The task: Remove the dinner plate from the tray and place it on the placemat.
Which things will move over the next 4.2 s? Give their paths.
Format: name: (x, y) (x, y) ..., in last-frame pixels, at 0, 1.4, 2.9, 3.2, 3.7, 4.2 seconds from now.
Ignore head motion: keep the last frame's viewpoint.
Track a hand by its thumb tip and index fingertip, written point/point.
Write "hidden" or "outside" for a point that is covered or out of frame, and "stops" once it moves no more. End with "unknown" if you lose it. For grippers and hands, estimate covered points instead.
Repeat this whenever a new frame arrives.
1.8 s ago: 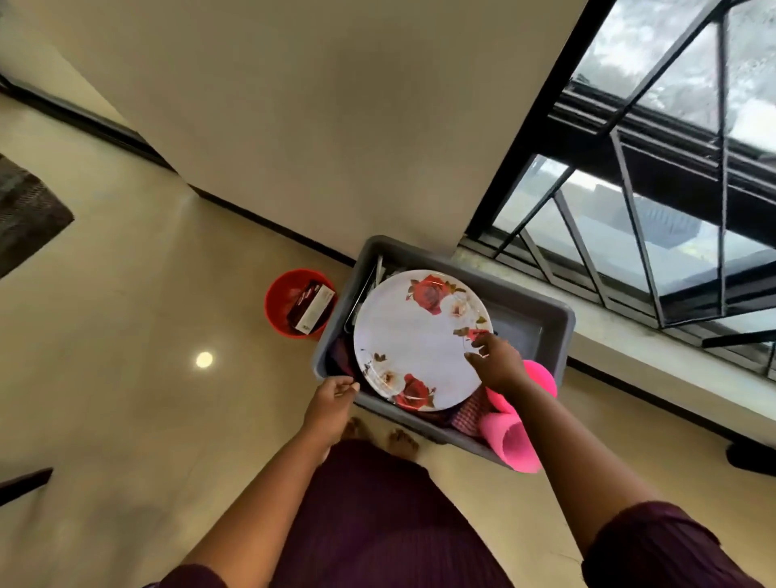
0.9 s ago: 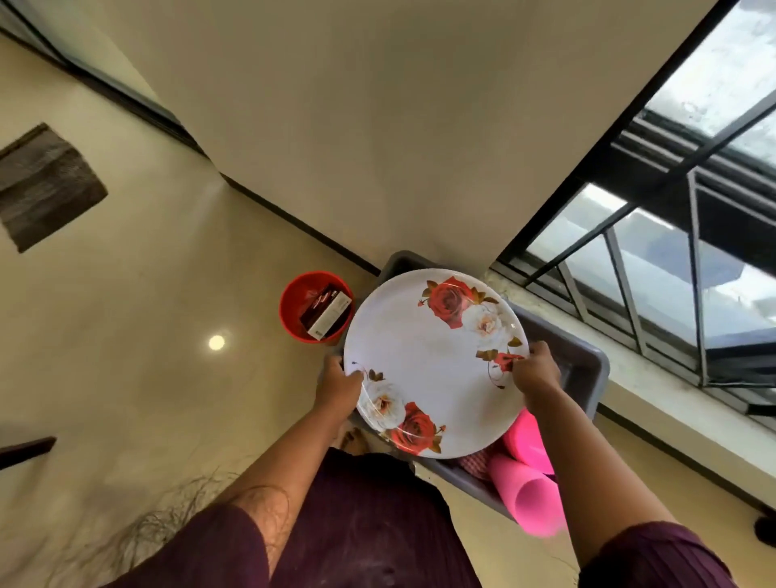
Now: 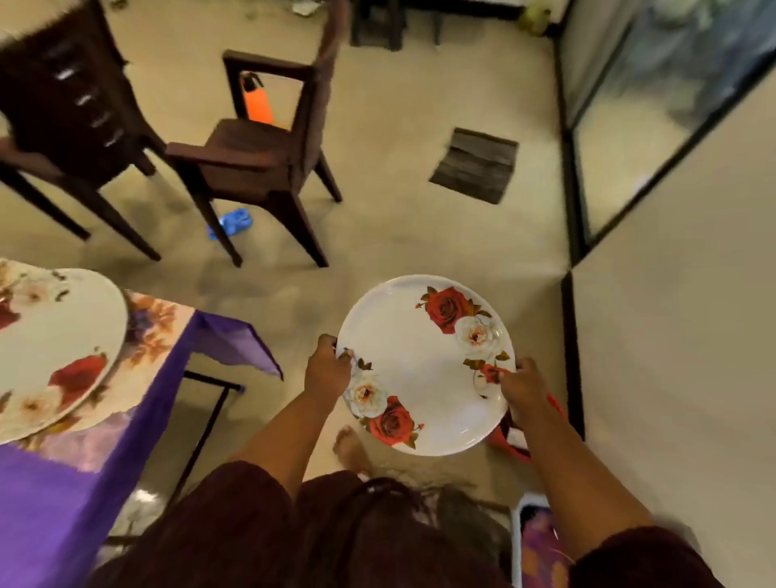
white dinner plate with roses: (426, 365) (37, 199) outside outside outside outside
left hand: (341, 350)/(334, 348) outside outside outside outside outside
right hand: (485, 373)/(496, 363) (76, 154)/(72, 153) outside outside outside outside

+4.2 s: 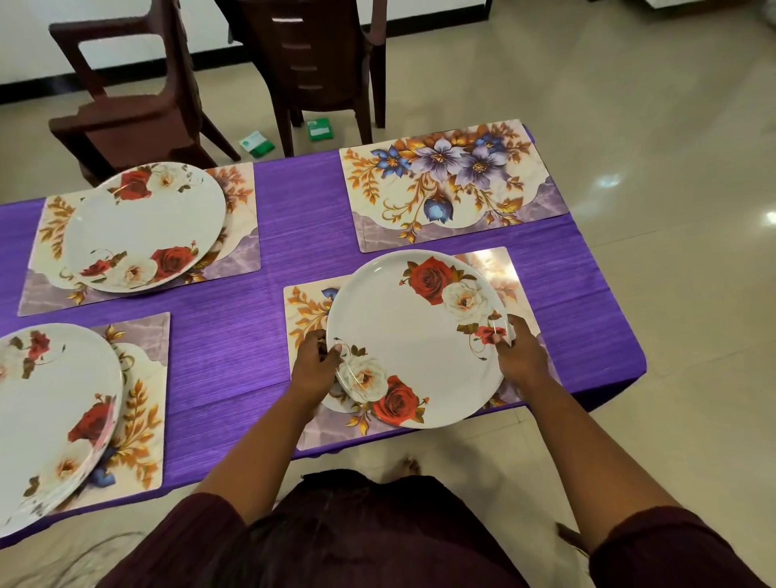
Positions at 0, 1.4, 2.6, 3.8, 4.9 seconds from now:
white dinner plate with roses: (417, 338) (448, 317) (556, 181) (492, 134) (456, 169)
white dinner plate with roses: hidden (397, 404) (416, 349) stops
left hand: (337, 346)/(331, 334) (326, 309)/(325, 327) (497, 218)/(483, 219) (503, 198)/(500, 194) (495, 215)/(493, 220)
right hand: (492, 332)/(502, 318) (544, 296)/(547, 293) (625, 150)/(628, 135) (488, 87)/(481, 76) (434, 129)/(422, 127)

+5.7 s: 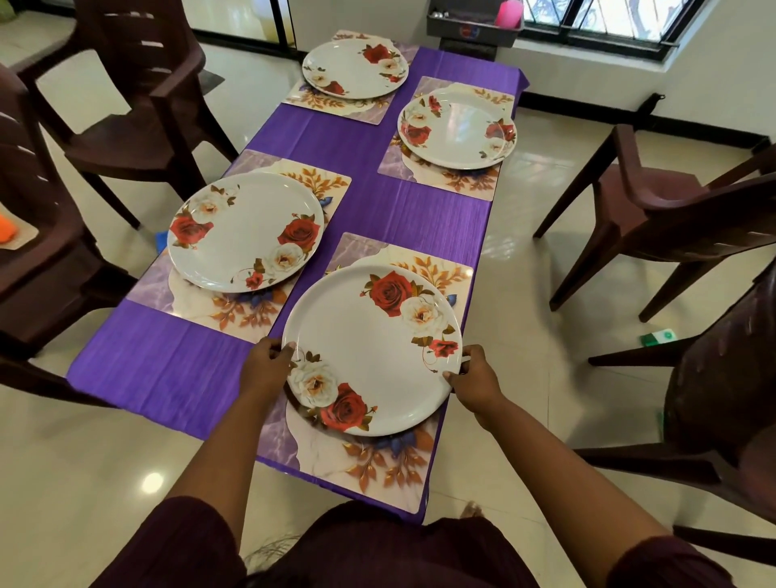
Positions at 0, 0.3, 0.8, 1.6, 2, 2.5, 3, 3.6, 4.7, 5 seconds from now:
white dinner plate with roses: (372, 349) (371, 349) (370, 349) (371, 350) (371, 350) (370, 349) (370, 347) (367, 349) (326, 343) (326, 343)
left hand: (292, 344)/(288, 350) (288, 344)/(288, 346) (288, 345)/(287, 348) (286, 347)/(287, 350) (289, 346)/(287, 347) (289, 348)/(284, 344) (289, 354)/(280, 341) (293, 354)/(278, 343) (560, 284)/(535, 242) (541, 205)/(514, 184)
right hand: (446, 374)/(458, 356) (445, 376)/(455, 354) (447, 378)/(456, 356) (449, 380)/(455, 360) (443, 382)/(454, 366) (443, 384)/(455, 365) (444, 387)/(453, 367) (444, 387)/(458, 366) (611, 289)/(621, 262) (578, 224)/(582, 200)

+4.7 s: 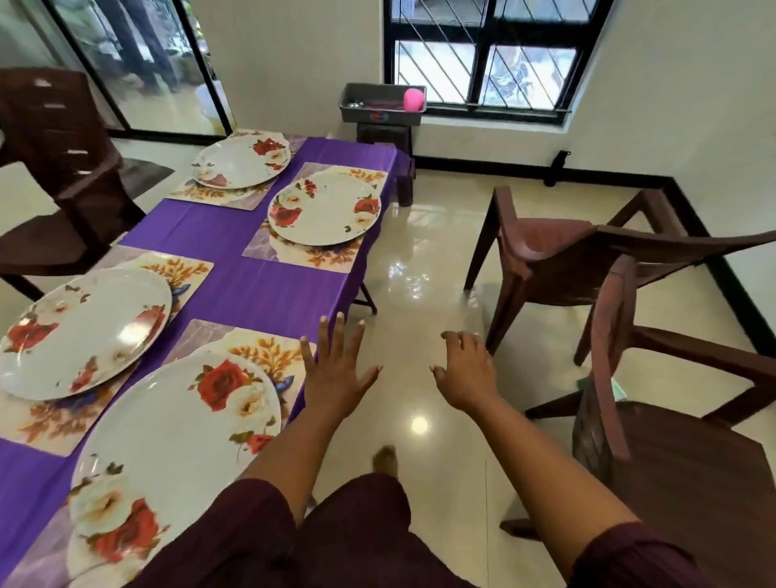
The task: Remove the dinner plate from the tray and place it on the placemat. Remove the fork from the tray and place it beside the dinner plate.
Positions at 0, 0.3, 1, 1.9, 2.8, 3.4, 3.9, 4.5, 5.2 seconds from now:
white dinner plate with roses: (324, 209) (324, 209) (324, 209) (324, 216) (307, 224) (307, 224) hidden hidden hidden
left hand: (376, 359)/(354, 318) (374, 278)/(355, 258) (334, 210)/(314, 205) (304, 239)/(287, 239) (381, 183)/(361, 164) (428, 138)/(422, 115) (423, 86)/(418, 66) (388, 78)/(381, 70) (357, 77)/(353, 78)
right hand: (432, 358)/(444, 328) (416, 292)/(422, 267) (401, 198)/(404, 198) (374, 212)/(377, 208) (418, 178)/(423, 176) (463, 138)/(468, 131) (462, 82)/(466, 76) (418, 67)/(416, 66) (378, 75)/(380, 78)

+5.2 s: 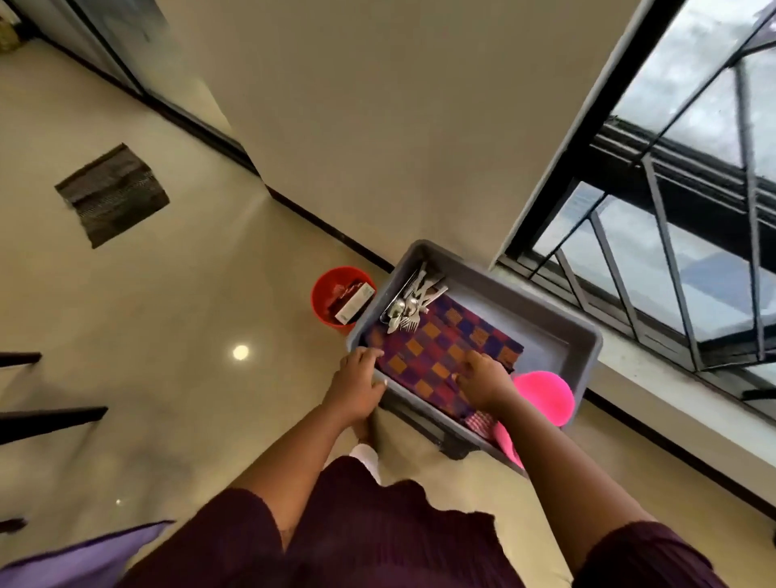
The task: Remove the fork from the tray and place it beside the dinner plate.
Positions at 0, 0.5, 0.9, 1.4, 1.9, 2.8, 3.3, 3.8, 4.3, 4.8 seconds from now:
bunch of steel forks: (412, 312) (412, 312) (418, 305) (432, 319) (380, 283) (386, 294) (370, 284) (365, 284) (361, 289) (352, 287)
left hand: (382, 374)/(381, 350) (378, 314)/(382, 306) (375, 304)/(380, 300) (385, 301)/(387, 298) (383, 294)/(392, 296) (384, 303)/(396, 304) (366, 294)/(378, 295) (360, 297)/(372, 295) (356, 302)/(369, 298) (347, 304)/(358, 300)
right hand: (454, 370)/(459, 364) (422, 322)/(424, 324) (406, 324)/(419, 327) (424, 343)/(425, 340) (404, 321)/(407, 326) (399, 311)/(395, 314) (426, 310)/(432, 304) (410, 306)/(411, 296) (404, 304)/(408, 305) (402, 306)/(402, 310)

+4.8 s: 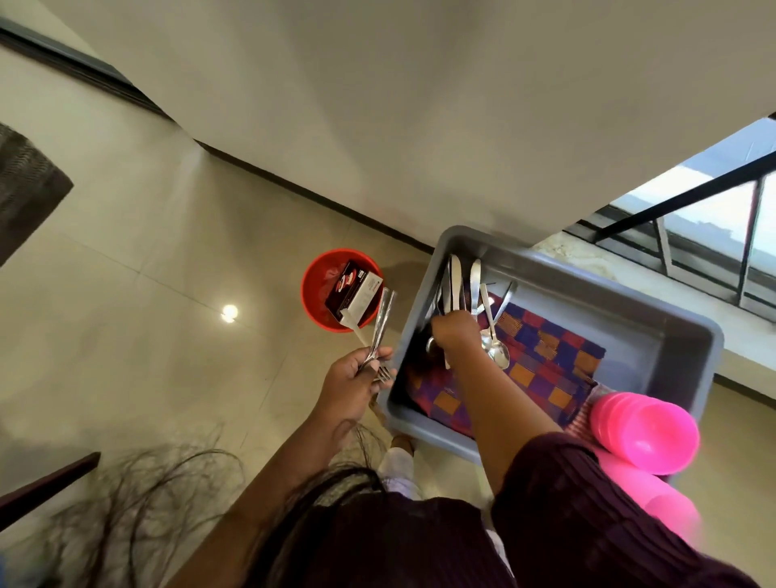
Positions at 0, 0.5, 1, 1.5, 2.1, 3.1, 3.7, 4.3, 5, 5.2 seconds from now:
bunch of steel forks: (377, 339) (329, 380) outside outside outside outside outside outside outside outside
steel fork: (440, 303) (358, 336) hidden hidden hidden outside outside outside outside outside
left hand: (376, 366)/(389, 354) (345, 410)/(349, 386) outside outside outside outside outside outside outside outside
right hand: (443, 329)/(442, 332) (365, 380)/(360, 380) outside outside outside outside outside outside outside outside

